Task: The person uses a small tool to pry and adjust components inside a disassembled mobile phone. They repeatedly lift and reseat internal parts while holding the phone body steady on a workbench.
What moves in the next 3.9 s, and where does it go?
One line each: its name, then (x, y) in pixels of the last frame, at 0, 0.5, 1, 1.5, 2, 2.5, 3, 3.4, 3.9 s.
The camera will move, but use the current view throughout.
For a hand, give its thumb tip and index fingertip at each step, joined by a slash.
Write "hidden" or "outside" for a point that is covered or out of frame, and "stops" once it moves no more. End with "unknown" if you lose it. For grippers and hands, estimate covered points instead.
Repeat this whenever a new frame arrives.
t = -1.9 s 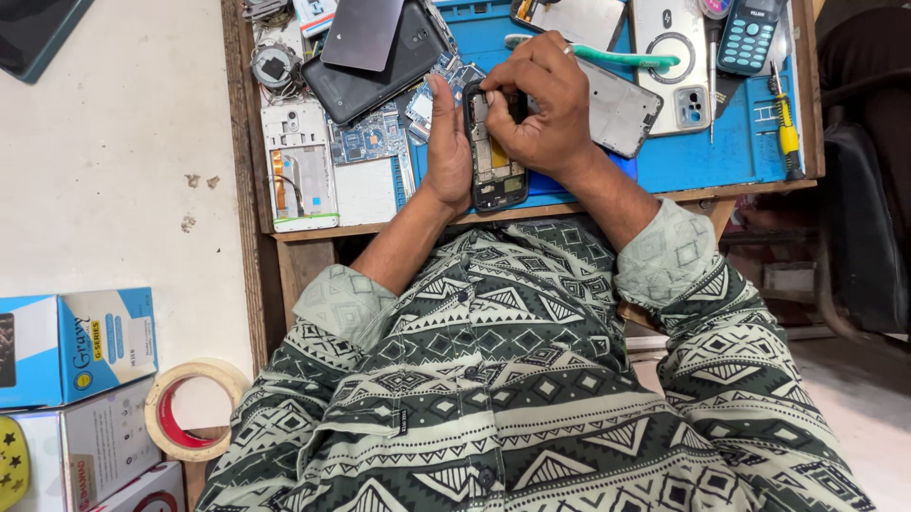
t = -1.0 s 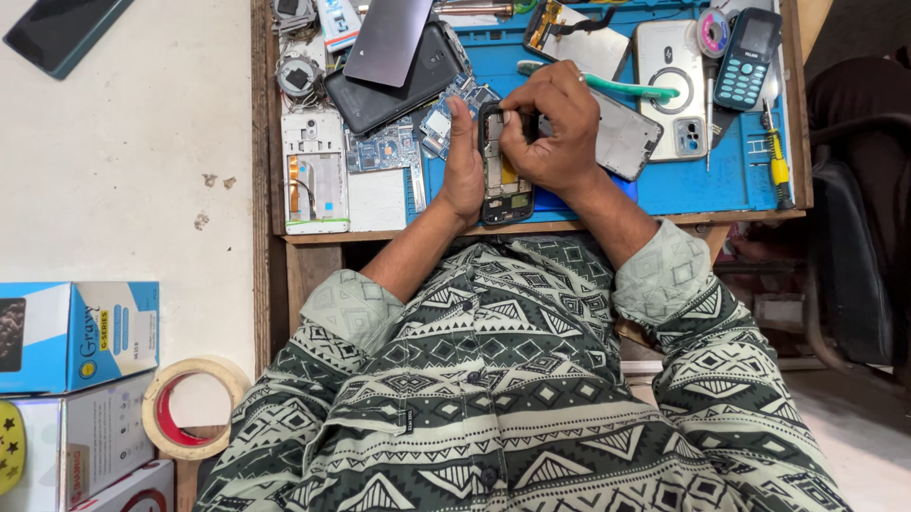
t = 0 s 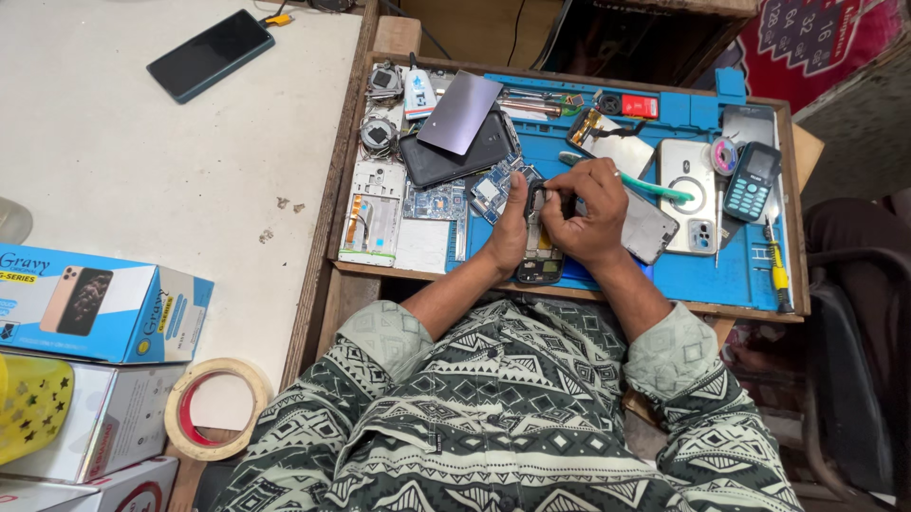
disassembled black phone body: (541, 236) (542, 236) (540, 237) (541, 238) (541, 240) (542, 241) (542, 241) (543, 242) (545, 254)
left hand: (513, 175)/(563, 197) (514, 177)/(565, 198) (522, 177)/(563, 198) (520, 178)/(562, 198) (535, 180)/(566, 199) (528, 179)/(564, 196) (525, 180)/(564, 196) (529, 182)/(567, 200) (535, 192)/(570, 194)

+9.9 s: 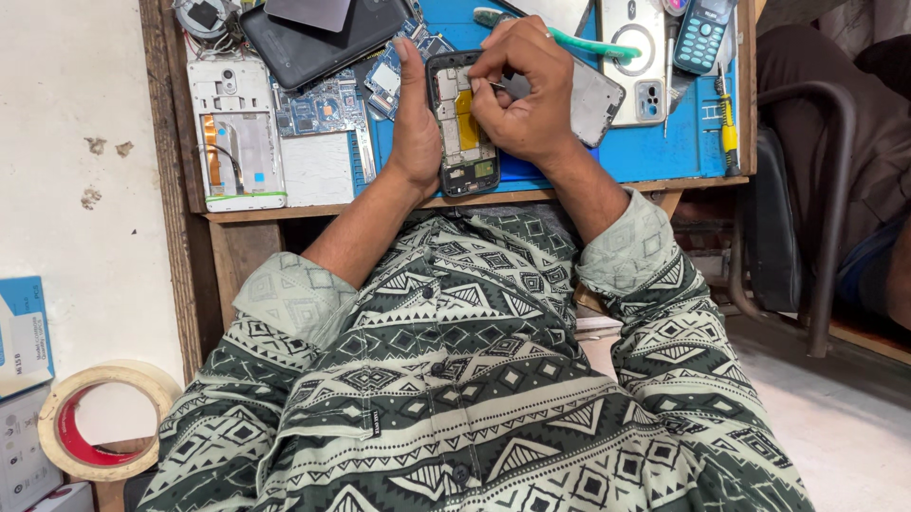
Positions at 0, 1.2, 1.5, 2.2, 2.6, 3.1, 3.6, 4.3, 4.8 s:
left hand: (398, 50)/(488, 81) (418, 54)/(492, 79) (416, 58)/(486, 75) (434, 55)/(490, 80) (449, 60)/(488, 71) (449, 60)/(479, 77) (464, 68)/(486, 77) stops
right hand: (482, 81)/(482, 74) (477, 73)/(479, 63) (477, 76)/(478, 71) (475, 78)/(476, 65) (477, 79)/(478, 63) (466, 75)/(469, 60) stops

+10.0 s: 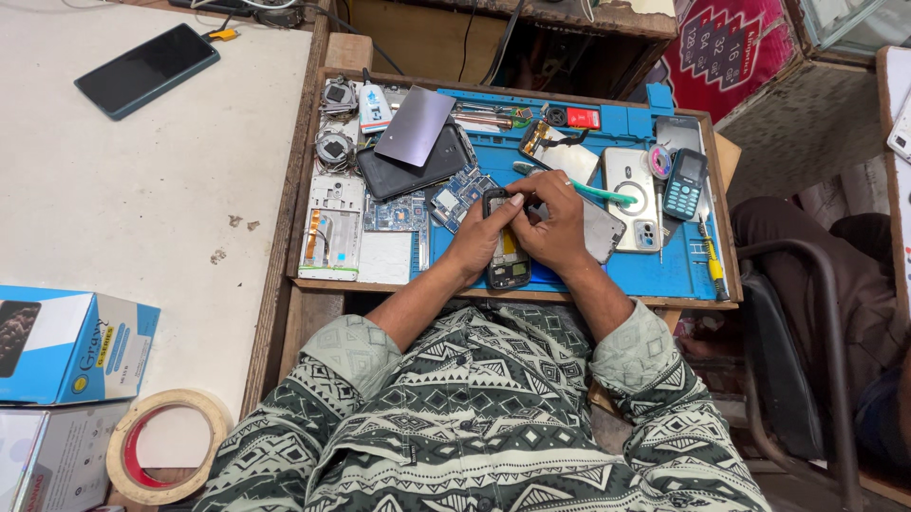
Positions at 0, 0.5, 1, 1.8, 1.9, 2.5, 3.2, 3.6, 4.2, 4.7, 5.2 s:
left hand: (514, 198)/(525, 205) (515, 197)/(527, 206) (513, 198)/(527, 204) (514, 199)/(526, 206) (513, 199)/(525, 206) (513, 199)/(527, 206) (512, 199)/(526, 208) (512, 198)/(526, 208) (501, 188)/(524, 200) (493, 185)/(519, 203) (492, 186)/(517, 204)

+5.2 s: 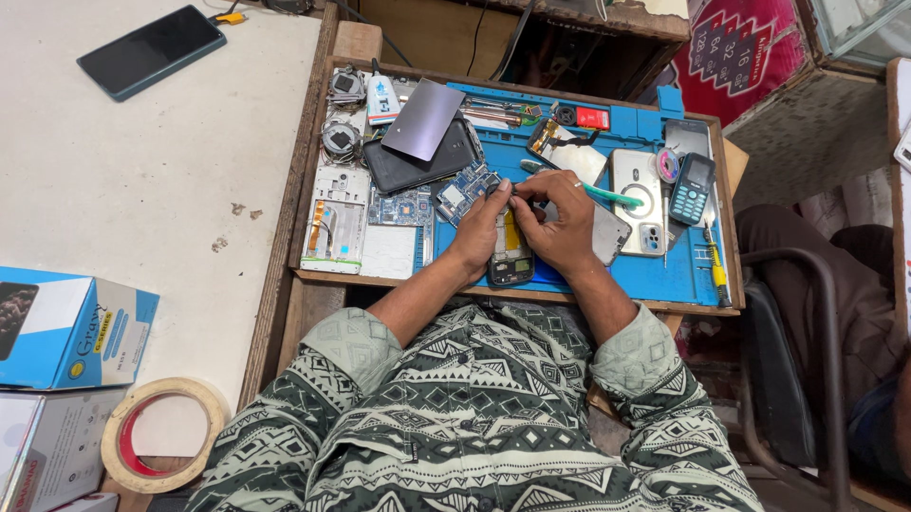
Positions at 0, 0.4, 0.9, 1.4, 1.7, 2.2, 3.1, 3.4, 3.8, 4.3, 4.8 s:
left hand: (503, 182)/(526, 201) (502, 181)/(526, 202) (506, 184)/(529, 205) (507, 185)/(532, 204) (507, 184)/(531, 203) (506, 184)/(531, 203) (500, 194)/(520, 199) (509, 182)/(536, 189) stops
right hand: (513, 199)/(521, 188) (514, 199)/(521, 189) (515, 199)/(521, 191) (515, 201)/(521, 191) (514, 200)/(520, 191) (515, 200)/(518, 191) (525, 205)/(533, 195) (545, 204)/(551, 192) (542, 205)/(545, 194) stops

